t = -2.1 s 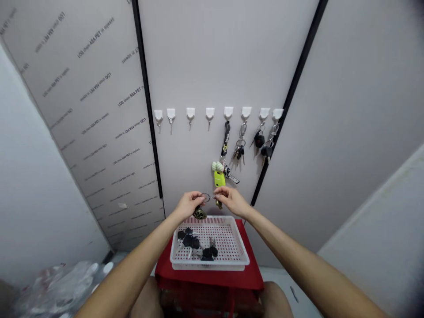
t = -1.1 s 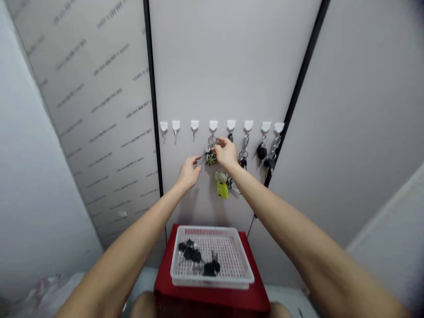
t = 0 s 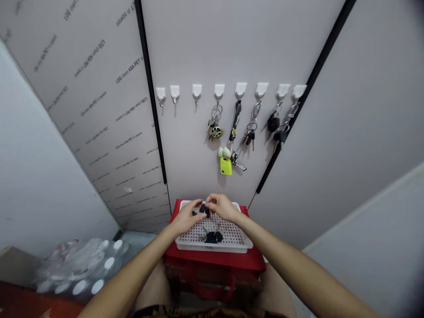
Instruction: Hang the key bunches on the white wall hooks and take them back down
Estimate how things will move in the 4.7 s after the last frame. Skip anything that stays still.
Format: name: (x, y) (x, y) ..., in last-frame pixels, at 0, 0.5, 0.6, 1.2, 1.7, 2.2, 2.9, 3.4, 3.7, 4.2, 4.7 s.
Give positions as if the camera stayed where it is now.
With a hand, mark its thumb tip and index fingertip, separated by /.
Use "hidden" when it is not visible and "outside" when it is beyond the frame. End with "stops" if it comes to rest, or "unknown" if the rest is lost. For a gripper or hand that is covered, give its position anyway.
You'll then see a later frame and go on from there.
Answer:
small bunch of black-headed keys: (204, 209) (199, 144) (197, 127) (195, 117) stops
bunch of black and silver keys: (213, 237) (213, 237) (213, 237) (213, 237) (208, 234) (206, 216) (198, 207) (193, 208) (191, 207) (193, 199) (191, 192)
left hand: (204, 214)/(204, 201) (197, 146)/(198, 142) (194, 125)/(194, 123) (187, 166)/(189, 158) (201, 238)/(206, 230) (202, 219)/(205, 215) (196, 202)/(196, 200) (194, 198)/(191, 195) (196, 202)/(193, 197) (194, 193)/(194, 190) (192, 188)/(190, 184)
right hand: (206, 205)/(207, 206) (201, 136)/(202, 135) (200, 116)/(200, 113) (201, 150)/(196, 141) (216, 236)/(213, 237) (210, 208)/(212, 208) (206, 207)/(198, 200) (197, 207)/(192, 203) (194, 209)/(188, 208) (196, 194)/(196, 192) (194, 190)/(194, 193)

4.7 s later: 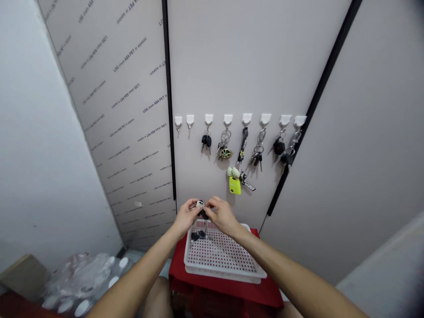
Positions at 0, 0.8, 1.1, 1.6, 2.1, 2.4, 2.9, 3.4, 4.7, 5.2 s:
bunch of black and silver keys: (201, 210) (191, 136) stops
small pair of black keys: (198, 235) (198, 235) (198, 235) (198, 235) (196, 235) (199, 214) (177, 141) (177, 137) hidden (179, 139)
left hand: (203, 207)/(201, 202) (186, 131)/(186, 130) (187, 137)/(186, 136) (194, 215)/(197, 211) (192, 229)/(196, 226) (200, 210)/(202, 205) (175, 133)/(174, 136) unknown
right hand: (205, 209)/(205, 211) (191, 125)/(190, 130) (192, 128)/(189, 129) (204, 221)/(201, 223) (201, 236)/(201, 237) (201, 207)/(199, 211) (178, 133)/(176, 133) (178, 134)/(175, 131) (238, 238)/(239, 241) (242, 190)/(251, 207)

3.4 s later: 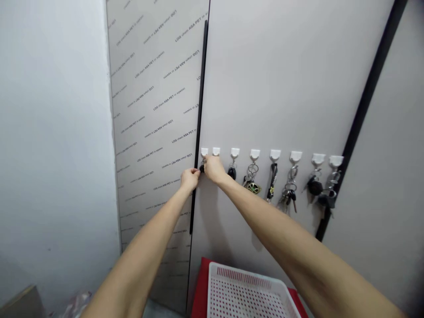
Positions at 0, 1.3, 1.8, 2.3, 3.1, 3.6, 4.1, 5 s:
black keys on silver carabiner: (327, 199) (327, 199) (327, 199) (327, 199) (327, 199) (327, 199) (334, 200) (305, 287)
right hand: (206, 166)/(202, 162) (279, 306)/(280, 311) (280, 238)/(295, 264) (259, 286)/(265, 297) (286, 225)/(283, 221) (256, 299)/outside (348, 204)/(344, 201) (296, 273)/(299, 285)

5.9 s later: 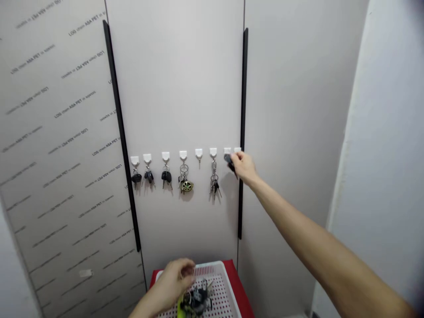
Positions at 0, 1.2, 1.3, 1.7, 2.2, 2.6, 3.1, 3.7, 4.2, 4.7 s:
key bunch with yellow-black wheel charm: (185, 182) (185, 168) (185, 173) (211, 234) (181, 281) hidden hidden hidden hidden hidden
small bunch of black-headed keys: (166, 177) (166, 177) (166, 177) (166, 177) (166, 177) (163, 176) (163, 156) (157, 160) (171, 200) (208, 277)
bunch of black and silver keys: (148, 177) (148, 177) (148, 177) (148, 177) (148, 177) (145, 176) (143, 158) (146, 166) (142, 185) hidden
key bunch with silver clip and large ring: (215, 183) (204, 226) (203, 231) (209, 266) hidden hidden hidden hidden hidden hidden
right hand: (231, 159)/(229, 164) (201, 217)/(205, 222) (201, 221)/(206, 227) (206, 256)/(209, 263) (192, 237)/(189, 239) (165, 178)/(167, 173) (163, 160)/(166, 160) (159, 161)/(157, 157) (173, 200)/(169, 200) (212, 279)/(203, 281)

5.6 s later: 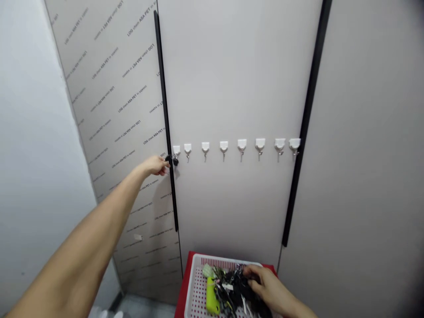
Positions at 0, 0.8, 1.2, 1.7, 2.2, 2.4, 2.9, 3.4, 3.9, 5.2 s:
small bunch of black-headed keys: (244, 280) hidden hidden hidden hidden hidden hidden hidden hidden (244, 266)
small pair of black keys: (172, 161) (208, 278) stops
key bunch with silver clip and large ring: hidden hidden hidden hidden (244, 279) (243, 275) (251, 263) (278, 252) (306, 176) (292, 186)
left hand: (170, 166)/(171, 169) (203, 279)/(206, 281) (236, 177)/(242, 205) (239, 208)/(243, 238) (234, 283)/(235, 284) (232, 279)/(233, 273) (239, 253)/(239, 250) (272, 228)/(272, 225) (278, 222)/(281, 221) (240, 284)/(242, 266)
right hand: (255, 284)/(245, 282) (253, 256)/(252, 263) (271, 177)/(268, 205) (257, 208)/(262, 238) (248, 269)/(245, 269) (248, 260)/(247, 264) (255, 249)/(256, 252) (268, 232)/(266, 234) (307, 161)/(301, 168) (251, 269)/(248, 269)

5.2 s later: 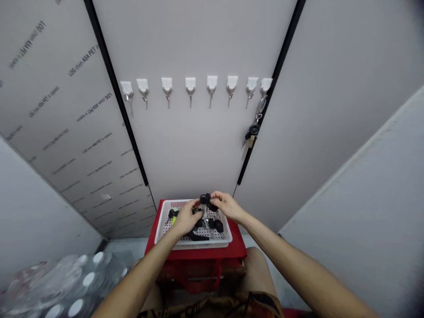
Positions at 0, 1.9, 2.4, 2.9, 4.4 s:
small bunch of black-headed keys: (207, 201) (245, 114) (245, 114) (245, 114) hidden
key bunch with large black fob: (217, 225) (217, 225) (215, 225) (213, 224) (229, 111)
left hand: (201, 213)/(204, 202) (226, 150)/(229, 141) (198, 224)/(203, 219) (197, 224)/(202, 220) (218, 129)/(218, 124)
right hand: (211, 201)/(208, 202) (257, 110)/(256, 102) (216, 220)/(214, 217) (214, 217)/(213, 218) (241, 100)/(236, 97)

